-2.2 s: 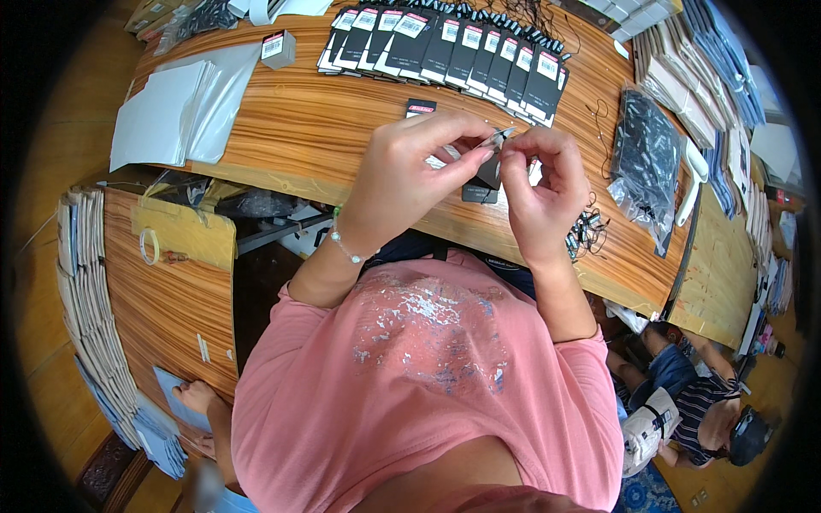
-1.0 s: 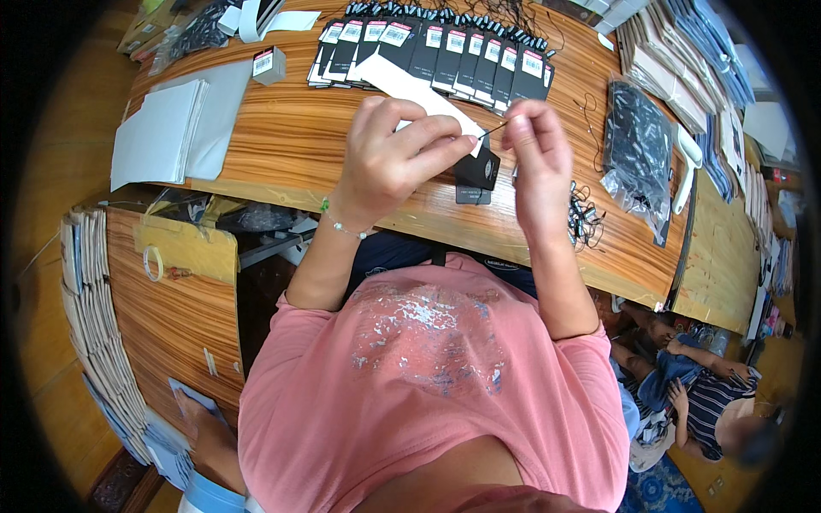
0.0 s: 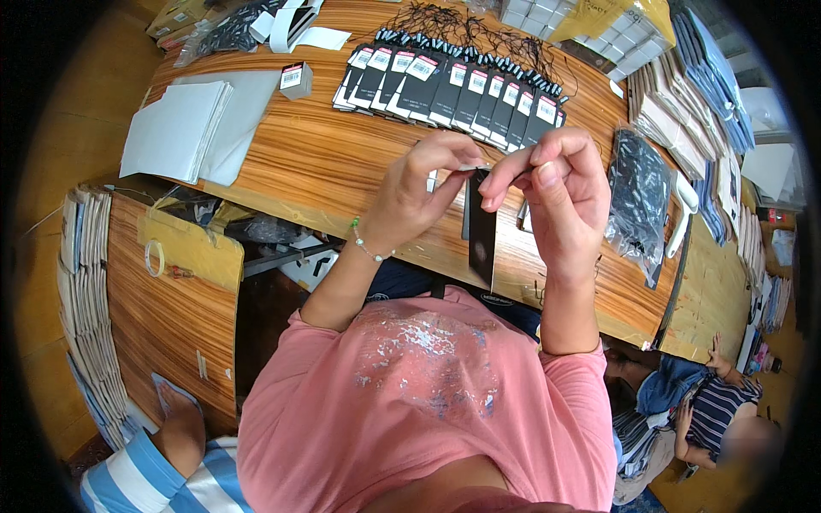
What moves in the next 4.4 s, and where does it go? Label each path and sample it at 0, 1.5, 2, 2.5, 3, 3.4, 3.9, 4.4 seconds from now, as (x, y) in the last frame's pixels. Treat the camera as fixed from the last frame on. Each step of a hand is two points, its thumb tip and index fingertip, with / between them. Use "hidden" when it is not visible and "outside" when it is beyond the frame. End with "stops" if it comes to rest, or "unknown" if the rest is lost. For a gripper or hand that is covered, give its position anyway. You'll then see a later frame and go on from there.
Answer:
black hang tag set with cord: (481, 218) (504, 181) (479, 200) (488, 217) (478, 216) (485, 220) (473, 221) (494, 224)
left hand: (467, 176)/(460, 157) (490, 180)/(486, 163) (486, 170)/(494, 136) (491, 176)/(498, 147) (490, 195)/(501, 182) (488, 210)/(494, 194) (493, 212)/(494, 186) (512, 208)/(515, 185)
right hand: (549, 162)/(539, 152) (624, 166)/(622, 147) (534, 179)/(542, 154) (522, 181)/(535, 163) (502, 212)/(519, 185) (491, 226)/(507, 205) (501, 223)/(509, 200) (517, 211)/(522, 203)

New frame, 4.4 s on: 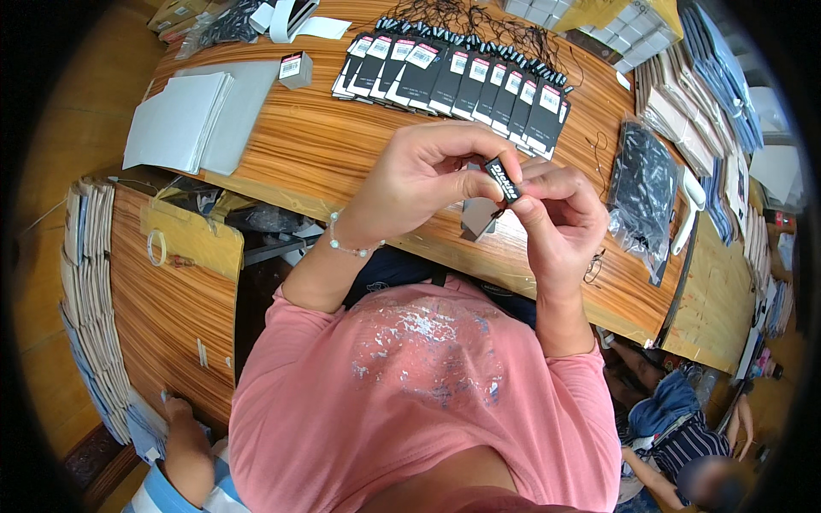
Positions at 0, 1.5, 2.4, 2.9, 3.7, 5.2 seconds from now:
black hang tag set with cord: (490, 213) (442, 69) (441, 76) stops
black hang tag with barcode card: (483, 203) (483, 203) (483, 203) (483, 203) (466, 188) (505, 247)
left hand: (505, 195)/(510, 173) (453, 56)/(453, 36) (429, 63)/(418, 29) (449, 163)/(447, 127) (478, 179)/(479, 153) (511, 234)/(519, 212)
right hand: (512, 199)/(518, 192) (492, 5)/(482, 1) (467, 8)/(460, 10) (526, 40)/(528, 36) (542, 203)/(542, 187) (614, 254)/(622, 246)

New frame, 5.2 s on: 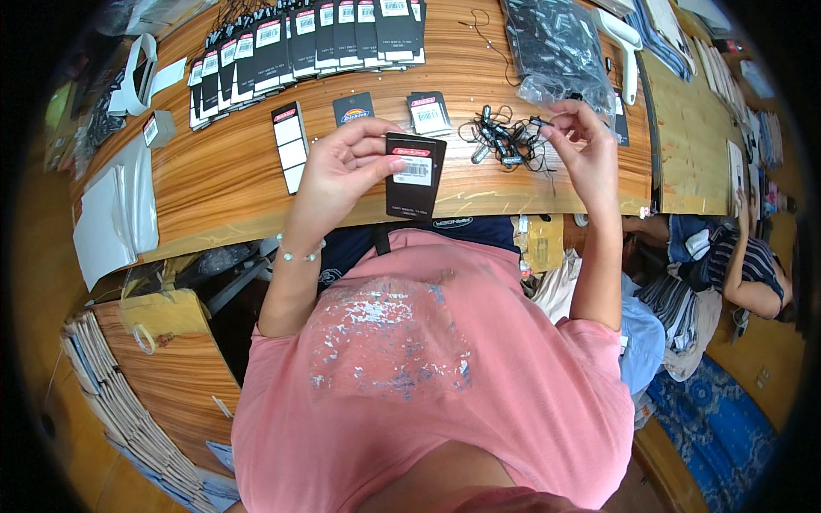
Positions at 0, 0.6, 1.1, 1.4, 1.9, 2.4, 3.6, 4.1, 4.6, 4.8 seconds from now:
black hang tag with barcode card: (413, 176) (474, 192) (443, 228) (442, 232) (406, 176) (374, 128) (382, 122) (396, 127) (382, 136) (380, 135)
black cord with plastic seal: (541, 124) (539, 104) (484, 137) (455, 156) (464, 124) (415, 165) (413, 154) (409, 158) (400, 143) (396, 146)
left hand: (398, 162)/(399, 133) (455, 166)/(462, 138) (443, 213)/(455, 192) (448, 221)/(458, 205) (398, 167)/(404, 136) (371, 132)/(361, 102) (380, 137)/(377, 111) (385, 143)/(387, 121) (377, 149)/(377, 127) (374, 147)/(375, 126)
right hand: (548, 128)/(553, 114) (545, 120)/(551, 114) (462, 167)/(430, 171) (460, 157)/(443, 154) (476, 105)/(467, 104) (414, 141)/(425, 144) (400, 129)/(412, 135) (407, 126)/(405, 135) (394, 140)/(401, 118) (395, 136)/(400, 118)

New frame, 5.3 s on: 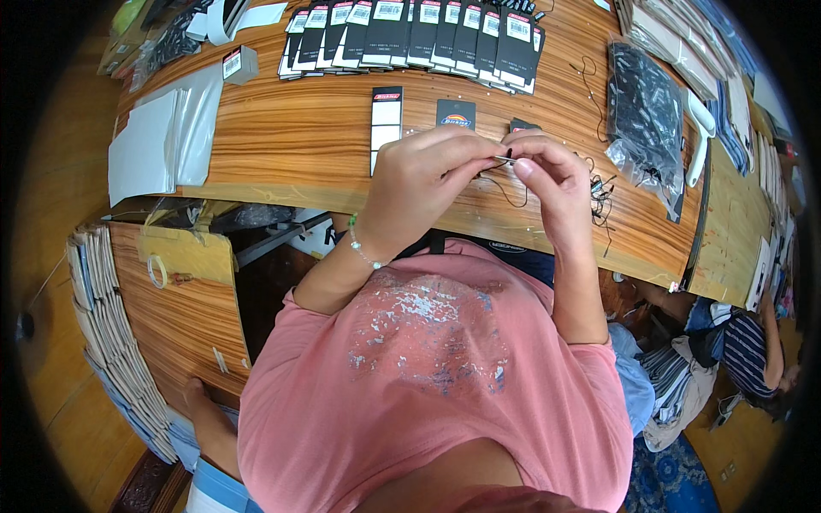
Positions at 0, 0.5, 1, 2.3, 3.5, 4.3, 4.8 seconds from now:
black hang tag with barcode card: (495, 160) (462, 176) (521, 186) (493, 184) (503, 180) (448, 164) (482, 172)
long white sticker tag: (386, 130) (386, 130) (385, 131) (499, 156) (501, 139) (419, 119) (432, 132)
black cord with plastic seal: (500, 180) (490, 191) (526, 190) (484, 197) (488, 201) (541, 128) (523, 146)
left hand: (482, 163)/(494, 150) (462, 179)/(471, 163) (386, 110)/(377, 80) (478, 161)/(491, 146) (488, 156)/(496, 137) (458, 161)/(478, 152) (462, 131)/(448, 115)
right hand: (509, 163)/(507, 156) (611, 152)/(599, 140) (584, 171)/(576, 159) (505, 158)/(536, 134) (510, 144)/(534, 134) (611, 116)/(605, 104) (593, 150)/(572, 133)

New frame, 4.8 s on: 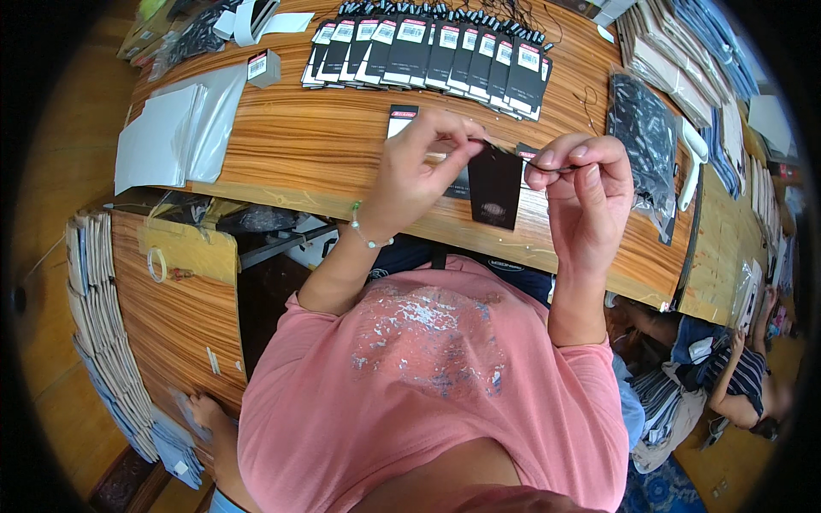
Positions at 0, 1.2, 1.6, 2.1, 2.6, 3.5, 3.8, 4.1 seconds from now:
black hang tag with barcode card: (494, 187) (463, 163) (454, 166) (452, 176) (432, 151) (481, 178) (479, 174) (485, 190)
long white sticker tag: (449, 149) (489, 198) (479, 213) (500, 177) (488, 155) (491, 165) (486, 169) (489, 200)
black cord with plastic seal: (532, 164) (486, 152) (473, 165) (473, 171) (463, 146) (471, 148) stops
left hand: (475, 150)/(464, 134) (477, 159)/(479, 136) (482, 178)/(462, 137) (477, 199)/(472, 153) (452, 151)/(460, 138) (466, 154)/(471, 131) (463, 152)/(472, 132) (464, 148)/(474, 131)
right hand: (592, 169)/(575, 154) (608, 121)/(593, 115) (566, 111)/(554, 109) (593, 119)/(578, 114) (599, 127)/(582, 118) (505, 164)/(512, 148) (499, 166)/(509, 151) (497, 165)/(507, 149)

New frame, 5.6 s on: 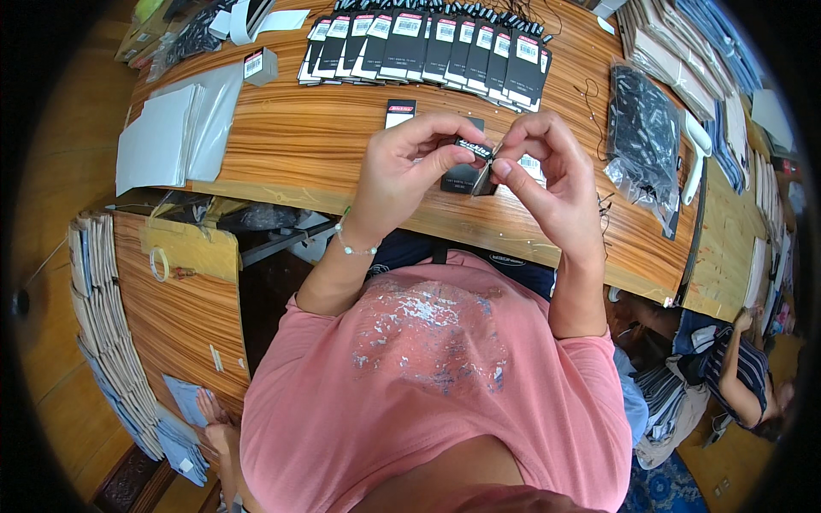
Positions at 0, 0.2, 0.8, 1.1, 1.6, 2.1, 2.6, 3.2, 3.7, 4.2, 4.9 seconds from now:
black hang tag with barcode card: (485, 178) (486, 180) (476, 186) (478, 200) (477, 213) (500, 191) (504, 176) (472, 177) (455, 149) (423, 144) (404, 66)
long white sticker tag: hidden hidden hidden hidden hidden (492, 215) (499, 207) (507, 196) hidden hidden (387, 101)
black cord with plastic seal: (473, 149) (472, 153) (480, 157) (486, 173) (491, 184) (520, 134) (539, 125) (550, 114) (540, 103) (510, 115) outside
left hand: (466, 151)/(476, 135) (464, 155)/(473, 140) (473, 156)/(484, 147) (479, 169)/(490, 161) (486, 192)/(496, 178) (500, 183)/(498, 120) (488, 152)/(484, 135) (473, 134)/(490, 128) (483, 188)/(463, 92) (443, 180)/(449, 128) (427, 39)/(431, 22)
right hand: (498, 164)/(504, 143) (495, 173)/(502, 151) (494, 174)/(508, 150) (498, 190)/(513, 167) (499, 204)/(508, 189) (520, 141)/(515, 137) (544, 132)/(540, 130) (554, 119)/(554, 110) (552, 106)/(541, 89) (586, 96)/(577, 76) outside

